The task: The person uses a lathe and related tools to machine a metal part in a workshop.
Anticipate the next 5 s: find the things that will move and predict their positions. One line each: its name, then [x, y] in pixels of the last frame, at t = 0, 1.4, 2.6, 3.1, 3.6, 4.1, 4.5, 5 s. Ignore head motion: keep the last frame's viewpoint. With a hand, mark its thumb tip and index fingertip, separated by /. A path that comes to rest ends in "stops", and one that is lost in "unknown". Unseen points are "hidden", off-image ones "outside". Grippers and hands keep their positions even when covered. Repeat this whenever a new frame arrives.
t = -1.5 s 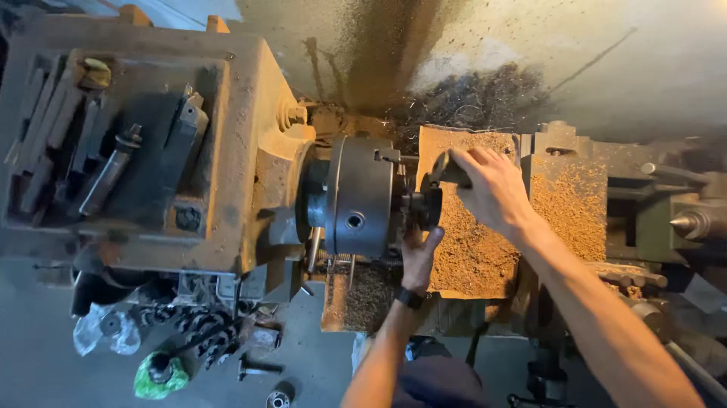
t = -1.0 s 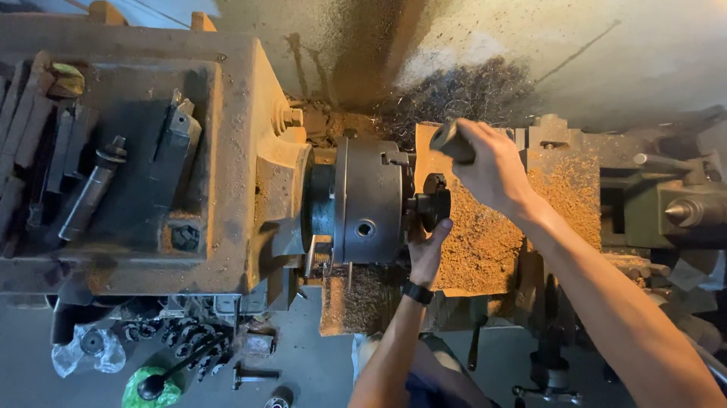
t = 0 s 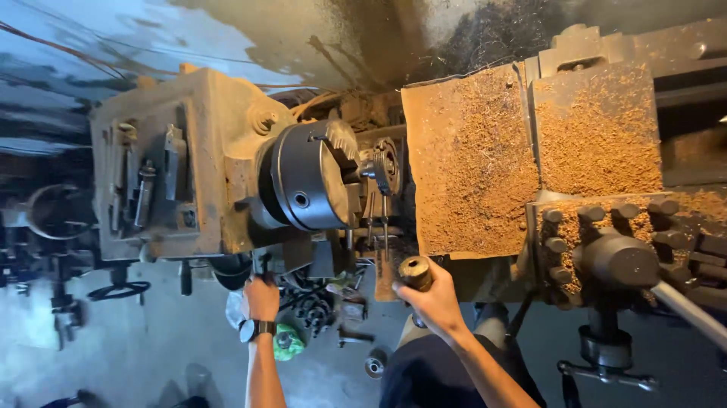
brass-ended metal cylinder drift: [417, 283] [425, 290] [431, 290] [470, 225] [447, 123] [441, 122] [464, 164] [443, 281]
round lathe chuck: [315, 176] [315, 176] [310, 173] [316, 164] [322, 159] [322, 156] [321, 160] [321, 165]
metal workpiece with disc end: [384, 167] [384, 167] [384, 167] [384, 167] [403, 158] [402, 157] [403, 160] [387, 159]
short lathe switch lever: [260, 272] hidden [284, 270] hidden hidden hidden hidden [271, 274]
left hand: [271, 273]/[261, 278] [284, 234]/[259, 205] [292, 114]/[290, 118] [394, 180]/[368, 130] [401, 194]/[395, 139] [403, 190]/[397, 137] [410, 193]/[400, 139] [273, 282]/[266, 286]
right hand: [397, 285]/[402, 271] [404, 296]/[408, 283] [410, 293]/[414, 280] [451, 233]/[455, 216] [433, 113]/[435, 112] [428, 109]/[434, 106] [448, 151]/[454, 152] [423, 275]/[429, 276]

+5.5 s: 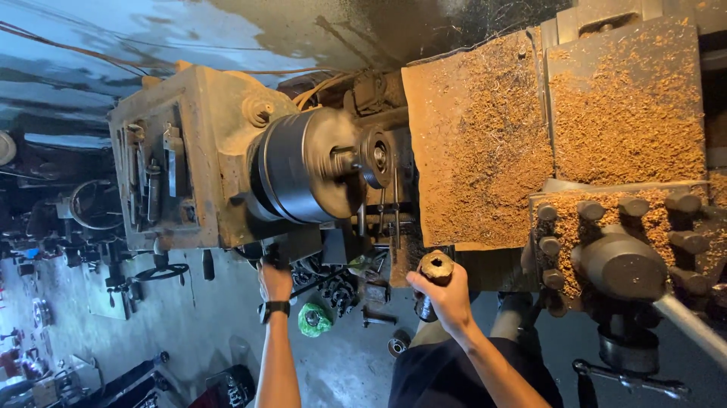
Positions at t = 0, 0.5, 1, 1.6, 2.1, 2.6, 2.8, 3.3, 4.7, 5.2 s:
brass-ended metal cylinder drift: [433, 281] [431, 285] [587, 365] hidden hidden hidden hidden hidden hidden hidden
short lathe switch lever: [273, 258] [269, 264] hidden hidden [261, 248] stops
small thin wrench: hidden hidden hidden hidden hidden hidden [419, 227] [359, 275] [405, 160] [424, 236]
left hand: [283, 254]/[275, 252] [275, 269]/[261, 265] [452, 310]/[451, 295] [446, 293]/[447, 280] [404, 272]/[404, 268] [432, 209]/[428, 214] [424, 219]/[426, 222] [361, 308]/[357, 288] [382, 167]/[351, 140] [377, 178]/[348, 150]
right hand: [409, 277]/[419, 278] [407, 281]/[417, 283] [585, 358]/[591, 335] [686, 269]/[689, 252] [699, 304]/[722, 300] outside [496, 370]/[504, 355] [361, 298]/[365, 285] [410, 174]/[414, 189] [417, 246]/[421, 238]

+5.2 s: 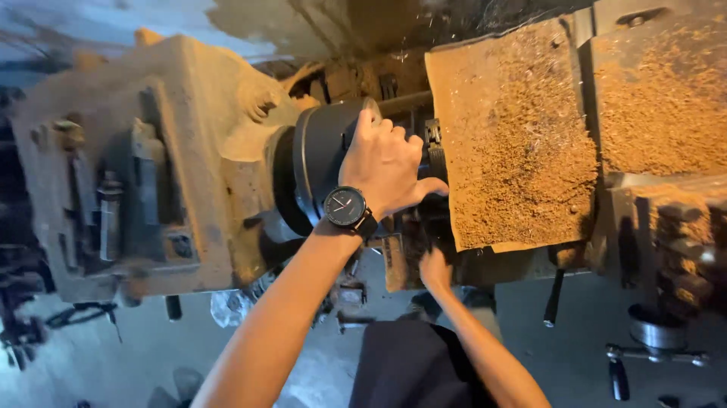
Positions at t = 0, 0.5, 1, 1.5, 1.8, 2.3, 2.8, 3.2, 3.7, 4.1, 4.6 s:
round lathe chuck: [335, 159] [332, 151] [347, 147] [347, 147] [345, 149] [340, 160] stops
dark lathe cutting tool holder: [149, 170] [149, 170] [149, 170] [149, 170] [149, 170] [149, 170] [137, 162] [216, 300] [480, 346] [476, 315] [635, 383]
left hand: [447, 192]/[400, 157] [452, 187]/[409, 148] [459, 174]/[414, 134] [461, 179]/[419, 136] [456, 191]/[427, 144] [107, 317]/[86, 319] [158, 170]/[135, 177] [205, 316]/[233, 291] [456, 357]/[490, 326] [463, 319]/[483, 299] outside
right hand: [425, 252]/[425, 243] [437, 274]/[440, 264] [546, 199]/[623, 206] [555, 208]/[646, 201] [488, 222]/[512, 183] [476, 226]/[473, 196] [450, 263]/[451, 241] [465, 283]/[476, 256] [523, 277]/[579, 227] [457, 387]/[496, 326] [627, 366]/[603, 346]

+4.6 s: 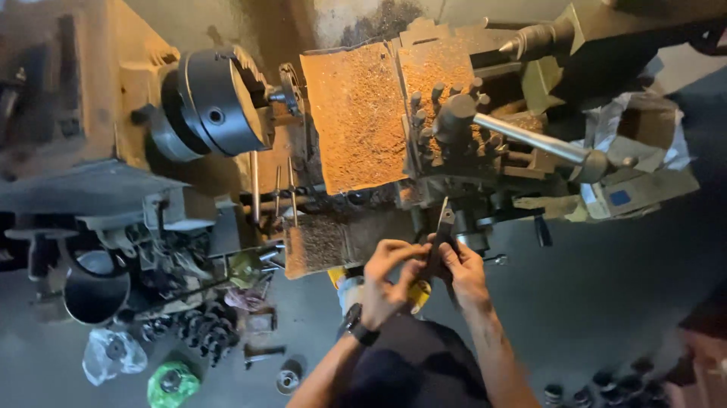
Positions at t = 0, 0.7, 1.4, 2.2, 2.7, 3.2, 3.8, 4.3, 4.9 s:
dark lathe cutting tool holder: [440, 238] [379, 174] [416, 151] [422, 147] stops
left hand: [417, 263]/[420, 245] [374, 165]/[375, 165] [414, 133]/[419, 133] [409, 127]/[423, 130] [408, 125]/[422, 130] [408, 125]/[420, 132] [411, 126]/[425, 129] [359, 176]/[380, 176] [314, 220]/[292, 225]
right hand: [446, 245]/[432, 238] [434, 229]/[435, 217] [438, 157]/[439, 143] [423, 137]/[423, 116] [424, 136]/[434, 119] [425, 137]/[436, 118] [426, 114]/[445, 104] [358, 148]/[354, 131] [340, 213]/[340, 196]

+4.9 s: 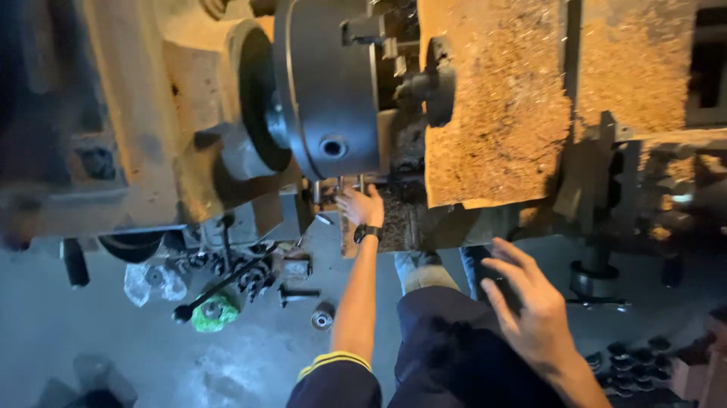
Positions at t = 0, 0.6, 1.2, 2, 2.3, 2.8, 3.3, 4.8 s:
dark lathe cutting tool holder: [603, 153] [603, 153] [603, 153] [587, 177] [588, 176] [583, 175] [591, 180] [588, 172]
steel T-handle socket wrench: [343, 193] [351, 205] outside outside outside outside outside outside
left hand: [371, 185]/[342, 187] [345, 204]/[348, 201] [561, 333]/[573, 317] [592, 140]/[593, 156] [594, 138]/[590, 157] [592, 137]/[588, 156] [593, 144]/[589, 163] [594, 141]/[603, 155]
right hand: [486, 285]/[490, 261] [468, 294]/[469, 268] [602, 385]/[609, 363] outside outside outside outside outside

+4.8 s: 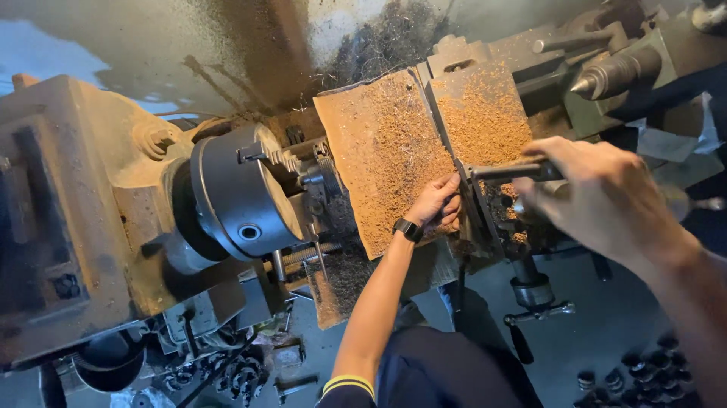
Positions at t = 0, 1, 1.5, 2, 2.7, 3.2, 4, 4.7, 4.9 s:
short lathe switch lever: [191, 332] [191, 332] [191, 332] [191, 332] [191, 332] [175, 349] [199, 338] hidden hidden
dark lathe cutting tool holder: [469, 198] [474, 178] stops
steel T-handle socket wrench: [532, 171] [562, 190] [565, 210] [293, 278] [318, 244] stops
left hand: [455, 176]/[468, 183] [415, 194]/[428, 188] [571, 206]/[554, 192] [307, 277]/[304, 282] [335, 267]/[330, 262] [193, 349]/[184, 353] [203, 325]/[189, 344] [269, 285]/[239, 275] [260, 213]/[202, 177]
right hand: [529, 187]/[541, 147] [564, 216]/[585, 197] [614, 302]/[646, 267] [447, 352]/[439, 340] [445, 335]/[443, 321] [435, 343]/[428, 335] [442, 334]/[434, 327] [455, 306]/[448, 300] [452, 308]/[443, 301]

